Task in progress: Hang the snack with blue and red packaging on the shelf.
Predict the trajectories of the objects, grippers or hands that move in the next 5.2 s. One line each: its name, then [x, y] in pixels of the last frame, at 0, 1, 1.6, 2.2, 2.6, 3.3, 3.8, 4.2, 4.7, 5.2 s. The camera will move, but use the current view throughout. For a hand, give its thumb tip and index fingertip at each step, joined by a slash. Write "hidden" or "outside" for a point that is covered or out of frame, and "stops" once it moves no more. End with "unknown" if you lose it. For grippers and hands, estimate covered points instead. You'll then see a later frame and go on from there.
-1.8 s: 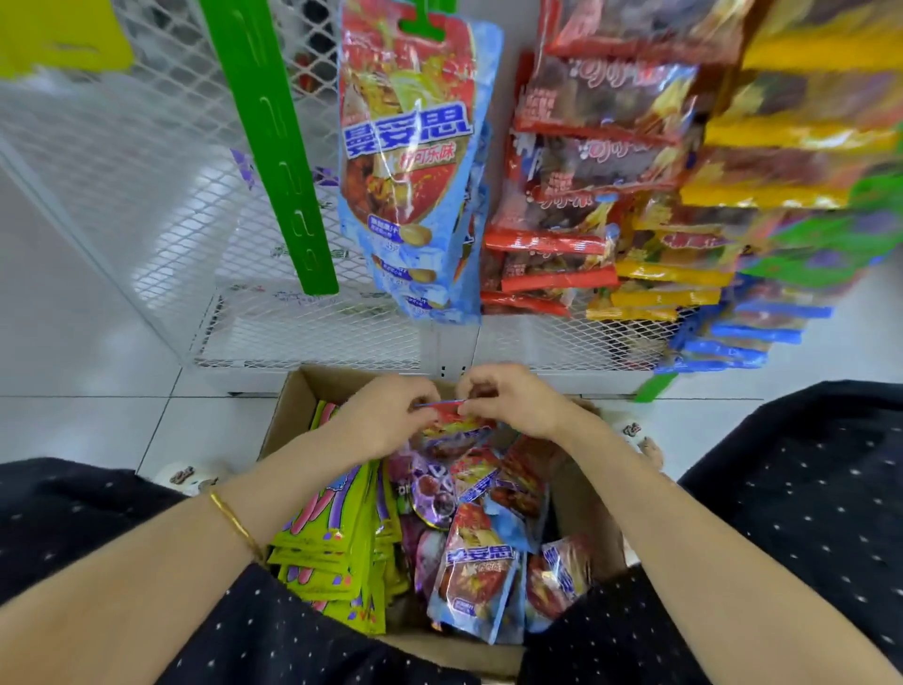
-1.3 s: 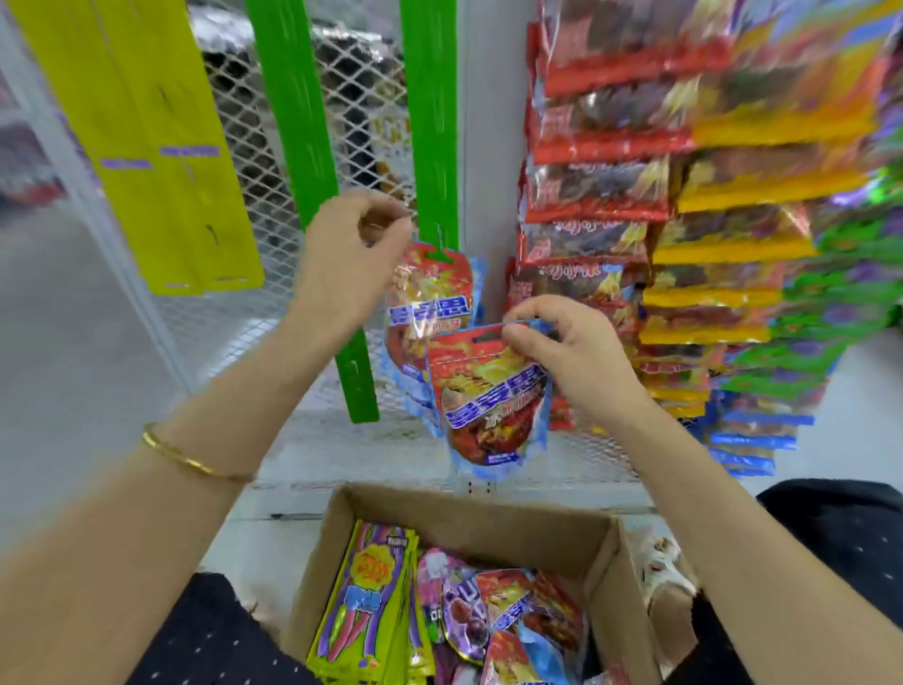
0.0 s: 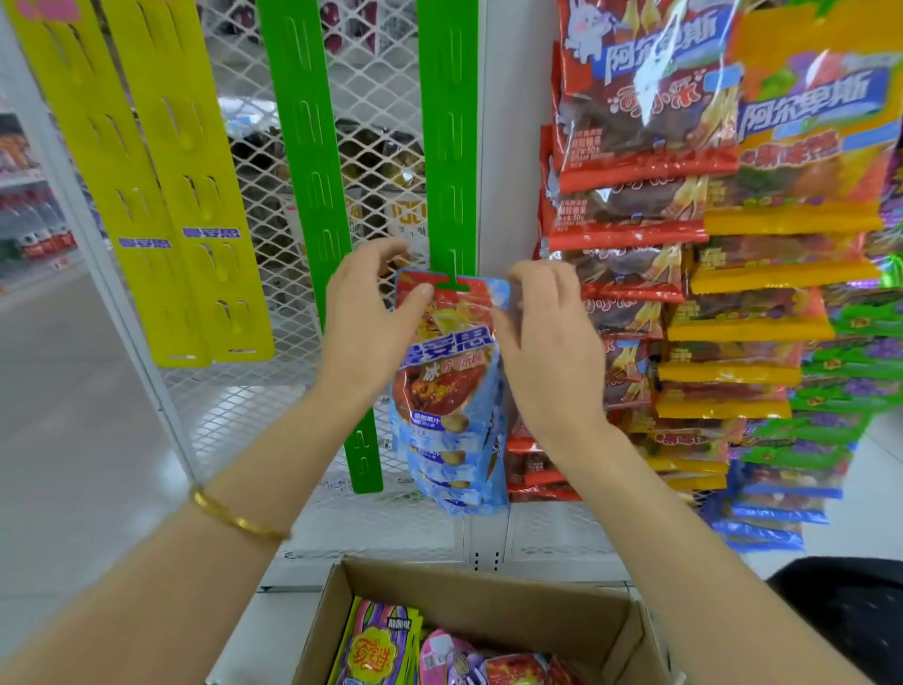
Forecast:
blue and red candy pouch: [449, 360] [441, 396] stops
blue and red candy pouch: hidden [567, 684] [484, 643] [481, 609] [501, 485] [456, 272] [444, 309] [442, 355] stops
left hand: [427, 281]/[411, 239] [470, 606]/[475, 598] [462, 598]/[469, 626] [471, 602]/[473, 575] [426, 247]/[408, 227] [456, 137]/[439, 173] [448, 159]/[447, 184] [438, 391]/[437, 360] [461, 577]/[473, 561] [471, 599]/[484, 585]
right hand: [502, 302]/[513, 277] outside [499, 656]/[470, 653] [494, 540]/[492, 541] [509, 385]/[509, 389] [480, 163]/[483, 170] [472, 213]/[480, 220] [525, 407]/[522, 377] outside outside

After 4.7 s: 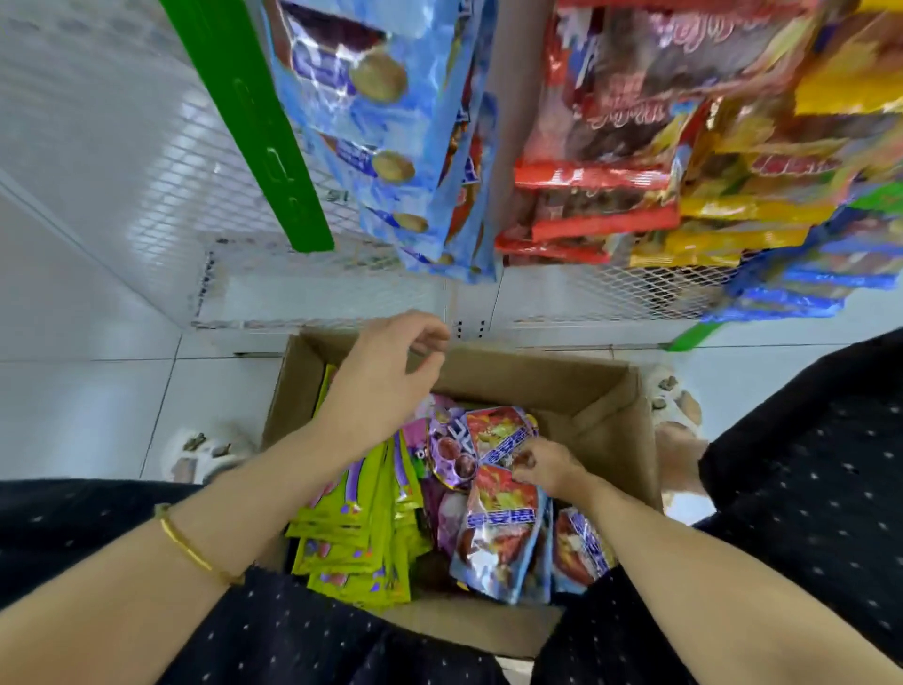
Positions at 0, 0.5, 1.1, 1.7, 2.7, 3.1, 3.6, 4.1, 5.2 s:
blue and red candy pouch: [498, 530] [494, 505] [510, 389] outside outside outside stops
blue and red candy pouch: [539, 565] [539, 565] [539, 565] [539, 565] [539, 565] [539, 565] [515, 536] [494, 467] hidden
left hand: [438, 354]/[454, 336] [451, 375]/[467, 361] [494, 315]/[497, 320] unknown
right hand: [510, 472]/[521, 463] [509, 465]/[520, 463] [555, 305]/[568, 311] unknown

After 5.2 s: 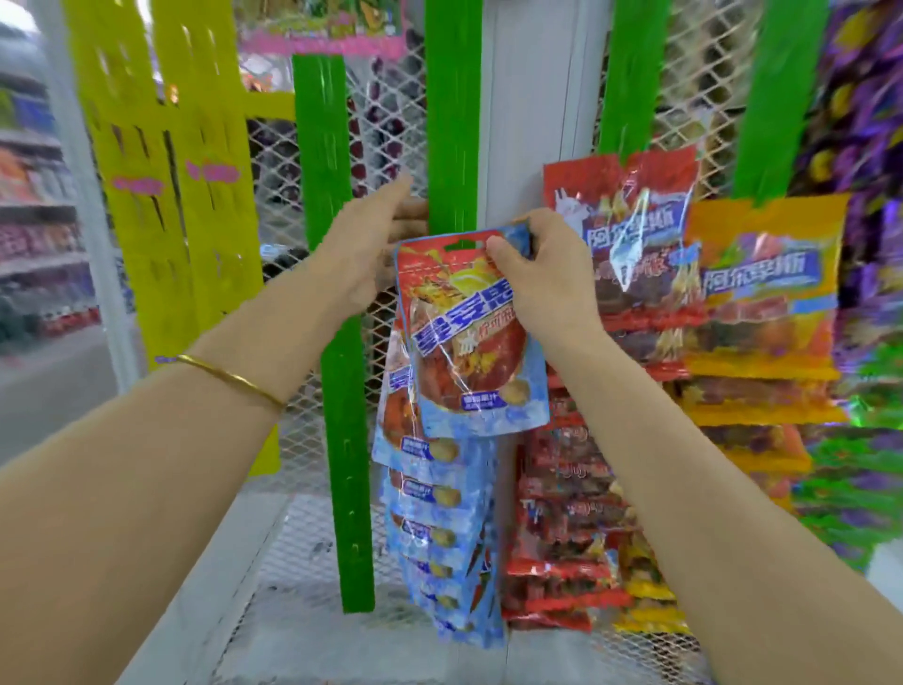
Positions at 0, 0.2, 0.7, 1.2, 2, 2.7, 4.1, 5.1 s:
blue and red candy pouch: [470, 336] [454, 305] [446, 339] [422, 404] stops
blue and red candy pouch: hidden hidden hidden hidden outside outside [465, 254] [450, 274]
left hand: [415, 180]/[434, 216] [455, 182]/[449, 203] [456, 177]/[440, 203] [426, 371]/[405, 322] outside outside [445, 110]/[441, 134] [431, 239]/[408, 185]
right hand: [490, 233]/[508, 252] [482, 197]/[507, 214] [486, 233]/[510, 251] [528, 356]/[534, 324] outside outside [496, 166]/[476, 136] [511, 241]/[513, 218]

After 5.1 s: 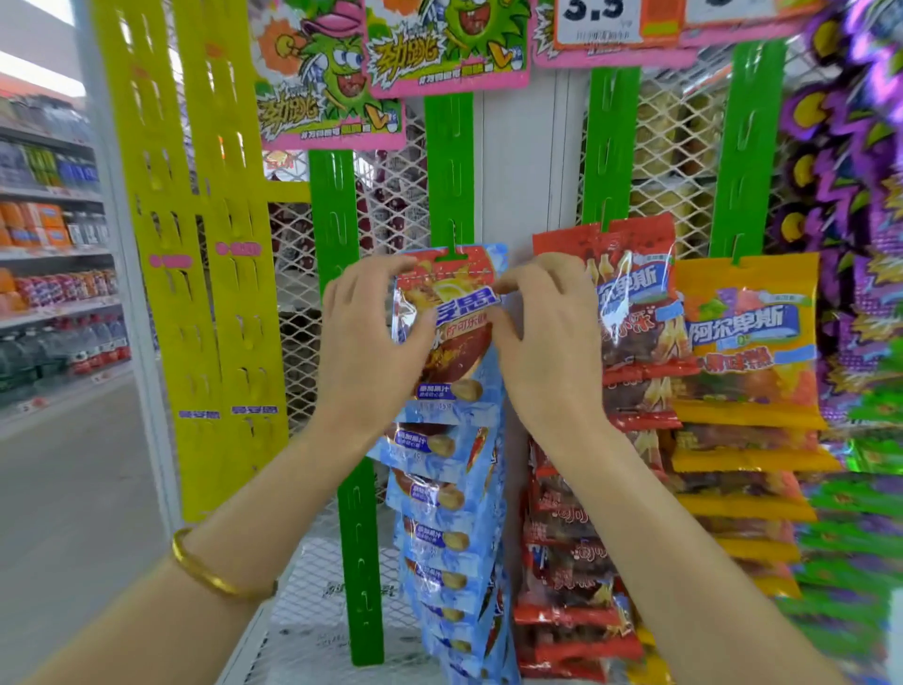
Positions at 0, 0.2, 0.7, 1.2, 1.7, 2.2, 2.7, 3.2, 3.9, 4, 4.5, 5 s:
blue and red candy pouch: [449, 336] [447, 330] [449, 330] [449, 332] [437, 411] stops
blue and red candy pouch: outside outside outside outside outside outside outside outside [476, 308] [464, 282] [450, 246] [450, 287]
left hand: [430, 308]/[409, 260] [418, 364]/[385, 331] [412, 364]/[418, 366] [414, 368]/[418, 361] [419, 646]/[401, 598] outside outside outside [406, 156]/[413, 167] [406, 128]/[417, 158] [427, 136]/[422, 141] [427, 166]/[430, 160]
right hand: [503, 307]/[504, 286] [497, 370]/[499, 340] [501, 372]/[506, 390] [506, 373]/[513, 382] [541, 623]/[543, 634] outside outside outside [493, 212]/[497, 203] [485, 185]/[488, 182] [472, 134]/[480, 136] [475, 179]/[485, 181]

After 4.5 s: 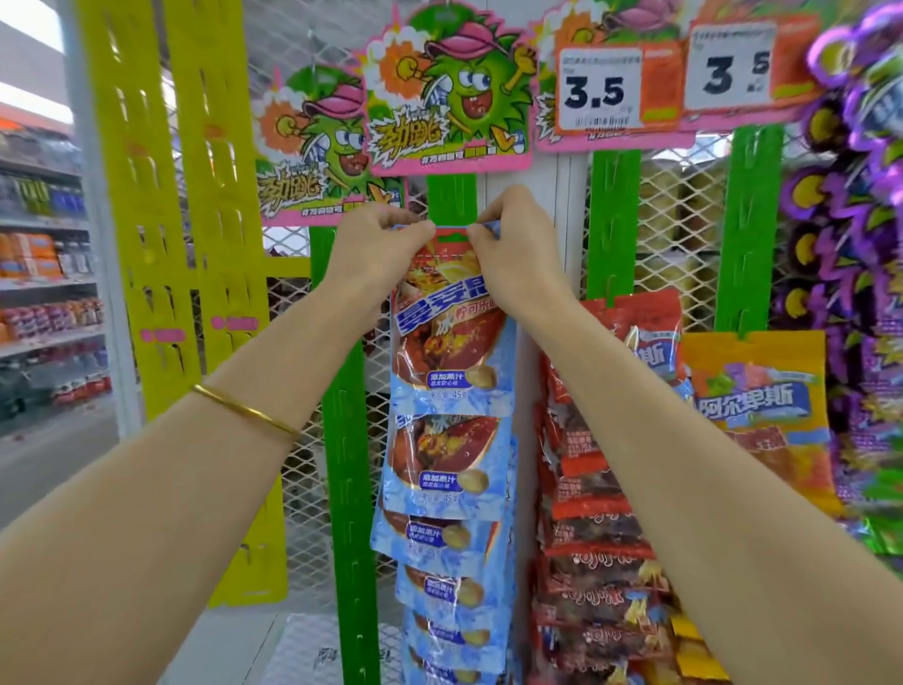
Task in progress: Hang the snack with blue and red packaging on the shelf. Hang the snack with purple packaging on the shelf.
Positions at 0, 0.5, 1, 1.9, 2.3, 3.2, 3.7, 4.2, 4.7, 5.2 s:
blue and red candy pouch: [453, 322] [453, 361] [452, 358] [447, 373] hidden hidden hidden hidden hidden hidden
left hand: [430, 215]/[424, 217] [430, 243]/[432, 236] [419, 279]/[401, 239] outside outside outside outside outside outside outside
right hand: [475, 213]/[483, 214] [479, 256]/[488, 258] [489, 269]/[509, 251] outside outside outside outside outside outside outside

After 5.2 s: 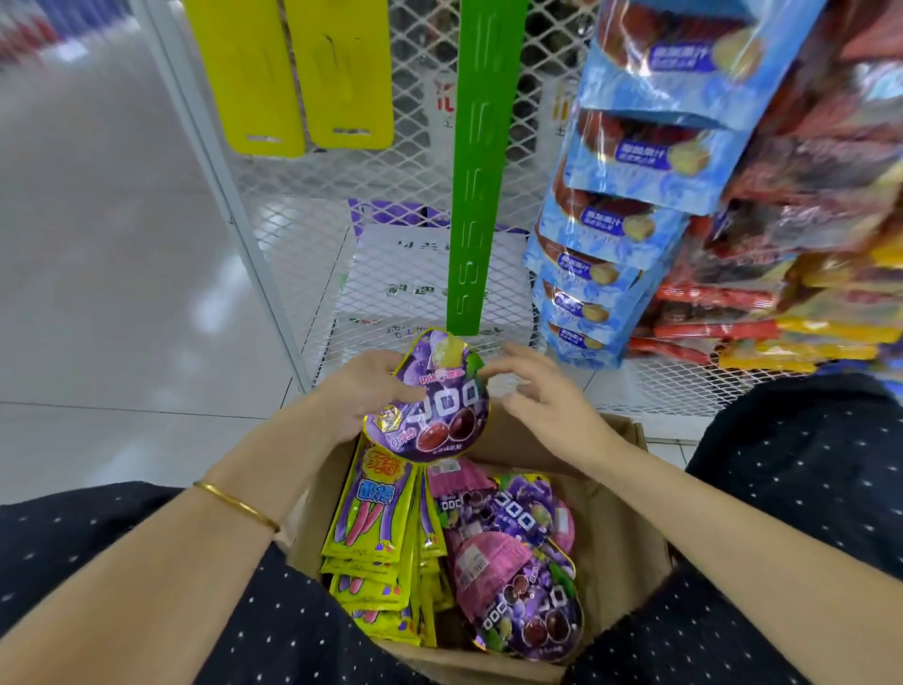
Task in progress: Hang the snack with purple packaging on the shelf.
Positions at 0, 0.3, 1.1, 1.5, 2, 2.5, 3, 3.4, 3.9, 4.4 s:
purple grape gummy pouch: [429, 398] [452, 381] [464, 355] [460, 369] [465, 366] [459, 374] stops
left hand: [421, 401]/[430, 386] [441, 371]/[449, 358] [473, 280]/[455, 306] [471, 279]/[457, 308] [470, 292]/[458, 311] [431, 343]/[425, 321] [406, 426]/[398, 422] [402, 423]/[388, 375] [392, 433]/[382, 389] [377, 446]/[382, 387]
right hand: [503, 395]/[475, 374] [471, 356]/[475, 345] [487, 335]/[480, 306] [486, 348]/[479, 320] [495, 365]/[481, 337] [524, 409]/[503, 381] [479, 497]/[481, 471] [466, 496]/[437, 464] [454, 549]/[456, 476] [481, 490]/[479, 480]

